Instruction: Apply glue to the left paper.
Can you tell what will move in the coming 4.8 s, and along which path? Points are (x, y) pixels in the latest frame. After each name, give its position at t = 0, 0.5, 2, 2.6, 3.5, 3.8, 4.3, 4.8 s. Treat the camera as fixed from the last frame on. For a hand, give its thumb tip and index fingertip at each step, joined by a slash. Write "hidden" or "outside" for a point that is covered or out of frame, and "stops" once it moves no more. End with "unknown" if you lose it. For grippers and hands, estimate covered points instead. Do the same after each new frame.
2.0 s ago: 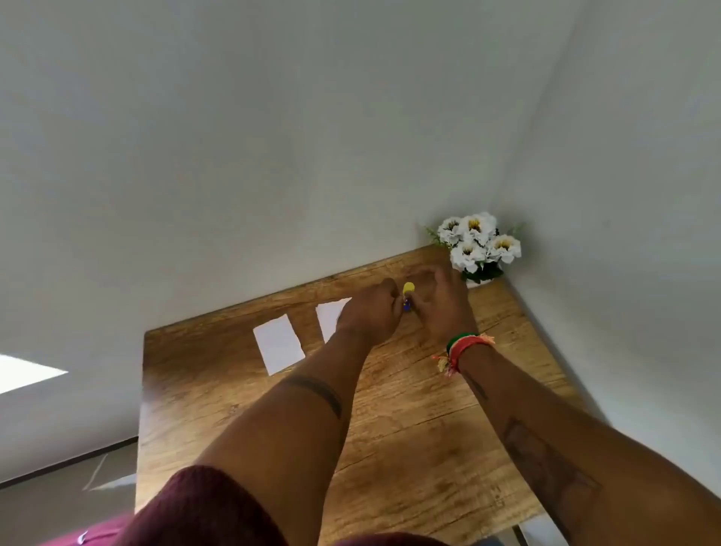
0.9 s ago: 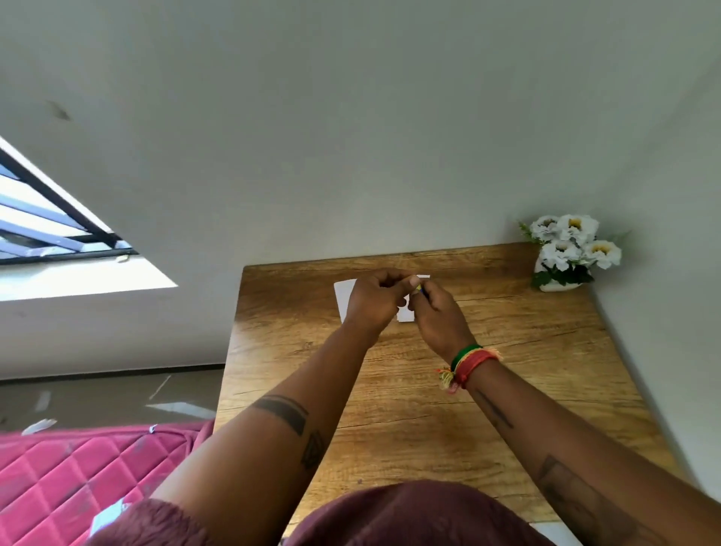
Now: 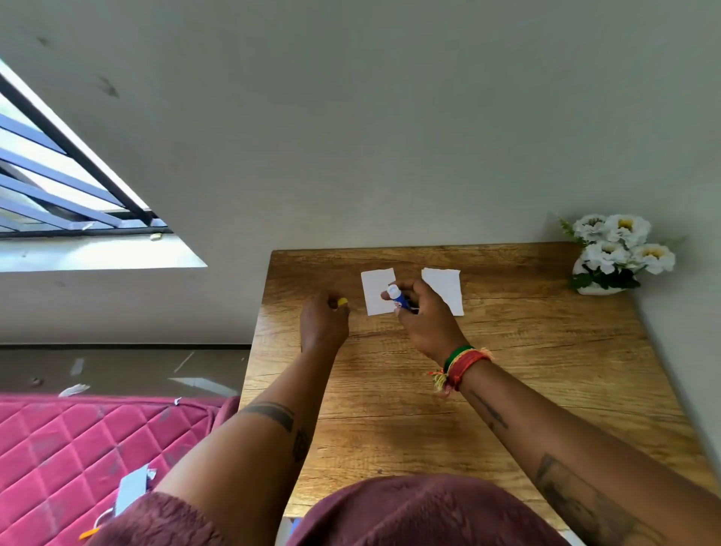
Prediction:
blue glue stick: (400, 298) (371, 296) (417, 259) (420, 253) (423, 252) (422, 250) (422, 253) (417, 257)
yellow glue stick cap: (341, 302) (339, 316) hidden hidden hidden hidden hidden hidden
left hand: (346, 305)/(344, 298) (346, 320)/(338, 306) (420, 259)/(415, 252) (425, 250)/(415, 243) (428, 250)/(419, 241) (426, 247)/(418, 239) (427, 251)/(420, 242) (418, 253)/(414, 245)
right hand: (397, 307)/(394, 286) (368, 306)/(369, 284) (416, 277)/(409, 268) (416, 273)/(427, 270) (415, 272)/(427, 265) (420, 267)/(422, 260) (417, 272)/(424, 266) (413, 276)/(422, 263)

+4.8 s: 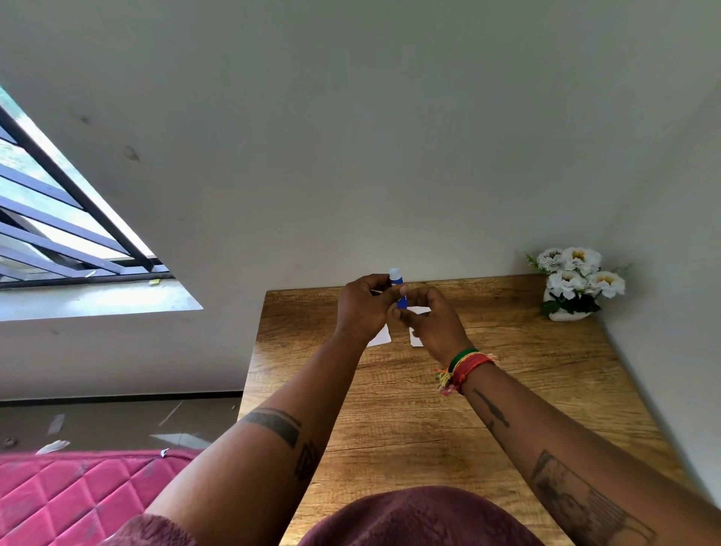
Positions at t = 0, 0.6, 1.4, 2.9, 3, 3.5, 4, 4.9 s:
blue glue stick: (399, 289) (396, 289) (394, 295) (387, 324) (389, 315) (402, 300) (394, 302) (410, 305)
left hand: (399, 285)/(396, 278) (400, 287)/(396, 283) (370, 303)/(374, 297) (372, 331)/(368, 313) (372, 329)/(368, 314) (373, 330)/(369, 321) (376, 329)/(377, 316) (378, 335)/(371, 323)
right hand: (396, 306)/(403, 294) (400, 303)/(399, 290) (403, 304)/(398, 293) (384, 331)/(386, 329) (385, 324)/(388, 321) (401, 305)/(401, 298) (393, 305)/(395, 301) (407, 309)/(410, 308)

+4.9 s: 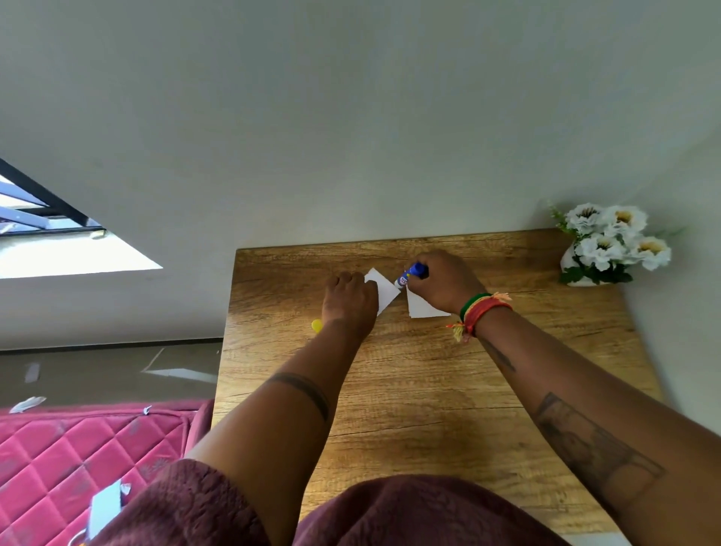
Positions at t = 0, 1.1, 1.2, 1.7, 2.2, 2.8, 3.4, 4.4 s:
blue glue stick: (411, 274) (391, 268) (391, 269) (390, 283) (395, 302) (393, 283) (376, 274) (360, 288)
white paper piece: (380, 290) (377, 297) (376, 297) (375, 297) (374, 297) (375, 295) (360, 295) (353, 297)
left hand: (372, 305)/(364, 290) (376, 303)/(369, 284) (376, 303)/(369, 283) (376, 304)/(369, 284) (376, 303)/(369, 284) (361, 301)/(366, 290) (324, 287)/(324, 281) (324, 289)/(326, 286)
right hand: (408, 279)/(411, 276) (389, 273)/(391, 266) (388, 275)/(391, 268) (387, 291)/(387, 282) (390, 310)/(394, 304) (389, 289)/(394, 288) (373, 280)/(372, 276) (364, 297)/(366, 294)

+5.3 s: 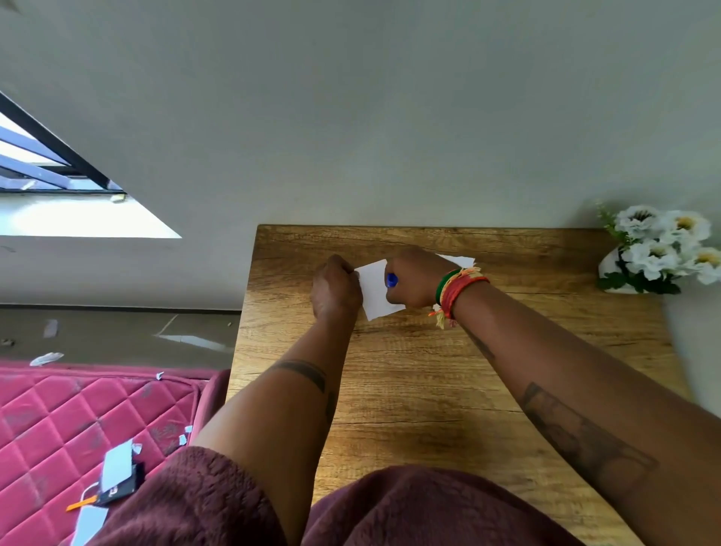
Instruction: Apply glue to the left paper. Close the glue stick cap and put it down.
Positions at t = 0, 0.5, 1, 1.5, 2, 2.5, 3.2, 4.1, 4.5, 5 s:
blue glue stick: (391, 280) (402, 265) (388, 274) (387, 280) (391, 281) (391, 289) (393, 278) (336, 280) (314, 280) (313, 287)
left hand: (345, 271)/(349, 270) (341, 272)/(348, 269) (368, 283)/(375, 280) (394, 286)/(398, 277) (395, 289)/(397, 278) (394, 291)/(397, 281) (363, 290)/(367, 282) (340, 283)/(336, 280) (319, 286)/(312, 275) (320, 292)/(313, 283)
right hand: (391, 294)/(395, 290) (396, 272)/(397, 270) (394, 292)/(394, 278) (386, 307)/(389, 301) (394, 305)/(389, 290) (383, 317)/(397, 313) (406, 287)/(401, 280) (341, 297)/(341, 287) (379, 278)/(371, 274) (396, 280)/(388, 274)

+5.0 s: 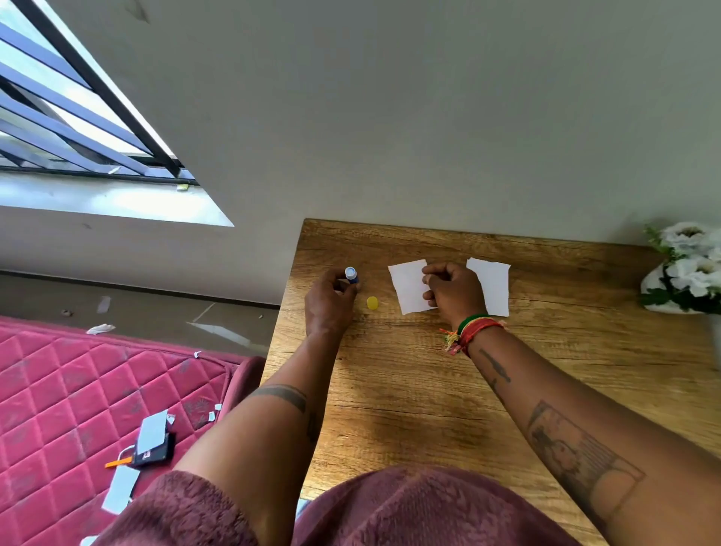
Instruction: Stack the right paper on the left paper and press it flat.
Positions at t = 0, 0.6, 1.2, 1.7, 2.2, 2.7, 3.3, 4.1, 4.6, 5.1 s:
white paper piece: (490, 287) (490, 287) (485, 286) (482, 283) (423, 278) (412, 281) (412, 285) (415, 287) (411, 286) (417, 284)
left hand: (358, 283)/(352, 273) (356, 294)/(341, 281) (446, 284)/(447, 286) (466, 279)/(458, 275) (403, 285)/(397, 281) (398, 287)/(391, 273) (395, 292)/(394, 281) (396, 295)/(392, 265) (400, 306)/(397, 278) (410, 316)/(411, 278)
right hand: (432, 278)/(425, 272) (435, 282)/(427, 276) (491, 290)/(489, 283) (501, 289)/(503, 292) (445, 278)/(443, 272) (431, 278)/(433, 270) (429, 286)/(431, 265) (432, 300)/(419, 261) stops

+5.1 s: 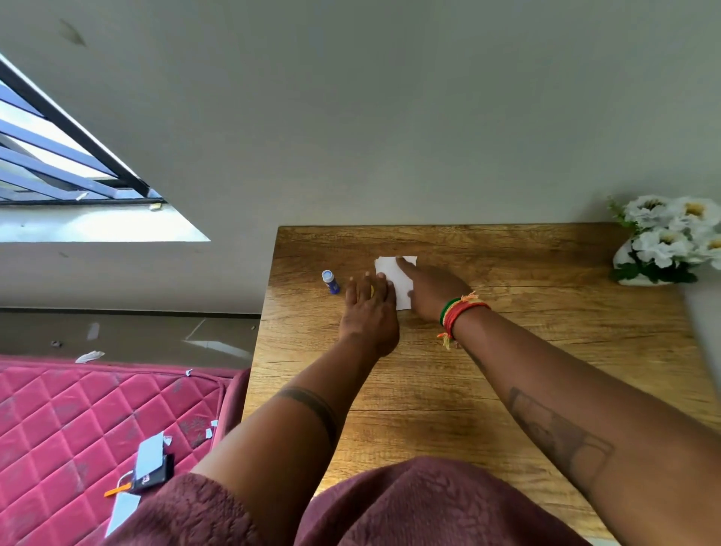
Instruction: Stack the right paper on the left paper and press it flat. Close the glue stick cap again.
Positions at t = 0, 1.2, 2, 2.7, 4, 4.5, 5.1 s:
white paper piece: (395, 281) (394, 280) (397, 282) (396, 280) (398, 283) (418, 279) (439, 273)
left hand: (389, 314)/(388, 276) (388, 312)/(389, 277) (388, 301)/(387, 283) (384, 302)/(388, 281) (402, 330)/(385, 289) (422, 324)/(404, 286) (396, 297)/(397, 301)
right hand: (410, 294)/(399, 255) (410, 292)/(398, 255) (413, 304)/(407, 269) (411, 300)/(406, 274) (418, 324)/(415, 285) (432, 313)/(432, 280) (419, 288)/(418, 283)

